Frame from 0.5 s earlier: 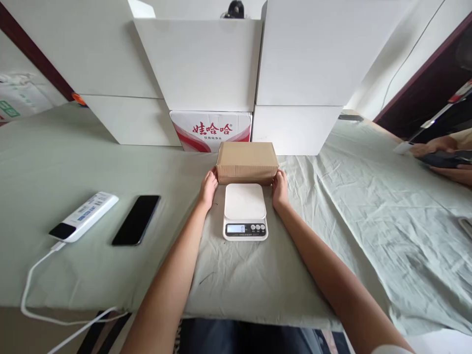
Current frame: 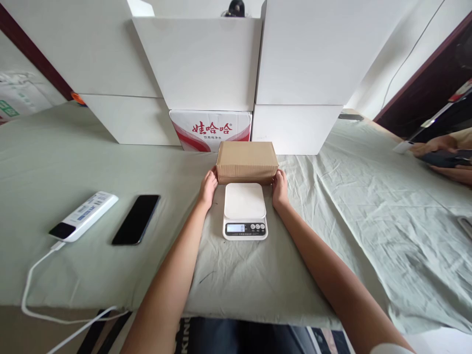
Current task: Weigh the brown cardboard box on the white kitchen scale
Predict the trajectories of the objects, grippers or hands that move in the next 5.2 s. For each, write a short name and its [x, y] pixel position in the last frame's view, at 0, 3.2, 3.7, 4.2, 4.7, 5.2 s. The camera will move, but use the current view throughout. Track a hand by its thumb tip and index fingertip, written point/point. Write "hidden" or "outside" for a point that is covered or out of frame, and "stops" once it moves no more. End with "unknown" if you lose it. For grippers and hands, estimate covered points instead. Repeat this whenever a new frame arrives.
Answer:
brown cardboard box: [247, 161] [248, 161] [248, 160] [251, 177] [250, 183] [250, 183]
left hand: [213, 168]/[219, 164] [216, 169]/[219, 168] [217, 170]/[220, 170] [202, 167]/[201, 185] [210, 175]/[204, 191] [212, 175]/[204, 190]

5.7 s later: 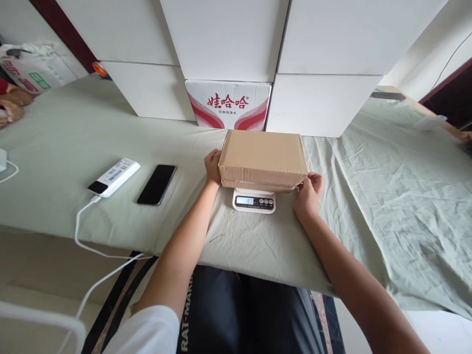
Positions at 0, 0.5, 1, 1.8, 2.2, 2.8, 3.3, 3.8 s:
left hand: [224, 147]/[215, 163] [223, 146]/[213, 163] [219, 145]/[213, 163] [218, 145]/[213, 162] [220, 145]/[214, 162] [224, 147]/[216, 164] [228, 152]/[217, 166] [206, 145]/[206, 161]
right hand: [301, 176]/[308, 177] [302, 173]/[309, 177] [302, 173]/[308, 177] [301, 172]/[308, 177] [301, 171]/[308, 177] [299, 172]/[305, 176] [294, 174]/[293, 177] [300, 177]/[307, 176]

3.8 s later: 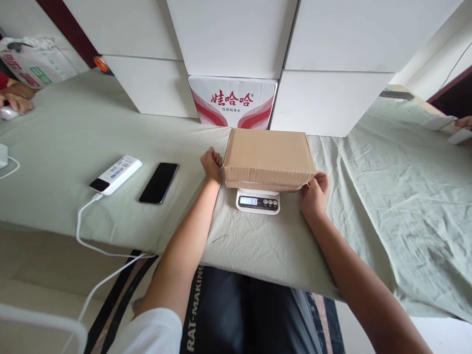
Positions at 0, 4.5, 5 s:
brown cardboard box: [268, 158] hidden [266, 136]

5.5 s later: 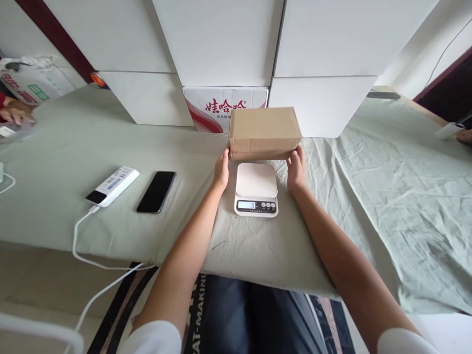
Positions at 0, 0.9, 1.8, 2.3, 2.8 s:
brown cardboard box: [264, 133] [262, 161] stops
left hand: [224, 149]/[233, 145] [217, 148]/[212, 168] [197, 145]/[200, 164] stops
right hand: [293, 148]/[289, 146] [298, 174]/[299, 177] [304, 173]/[310, 177] [303, 168]/[309, 176] [301, 169]/[308, 175]

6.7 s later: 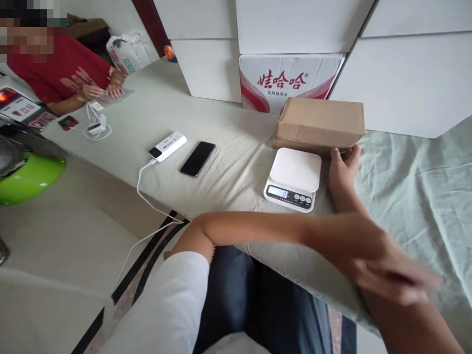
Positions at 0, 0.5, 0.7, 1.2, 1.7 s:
brown cardboard box: [321, 125] [322, 124] [320, 123] [322, 118] [312, 141]
right hand: [332, 152]/[343, 144] [334, 151]/[341, 144] [333, 152]/[341, 145] [334, 147]/[344, 142] [338, 172]/[349, 166]

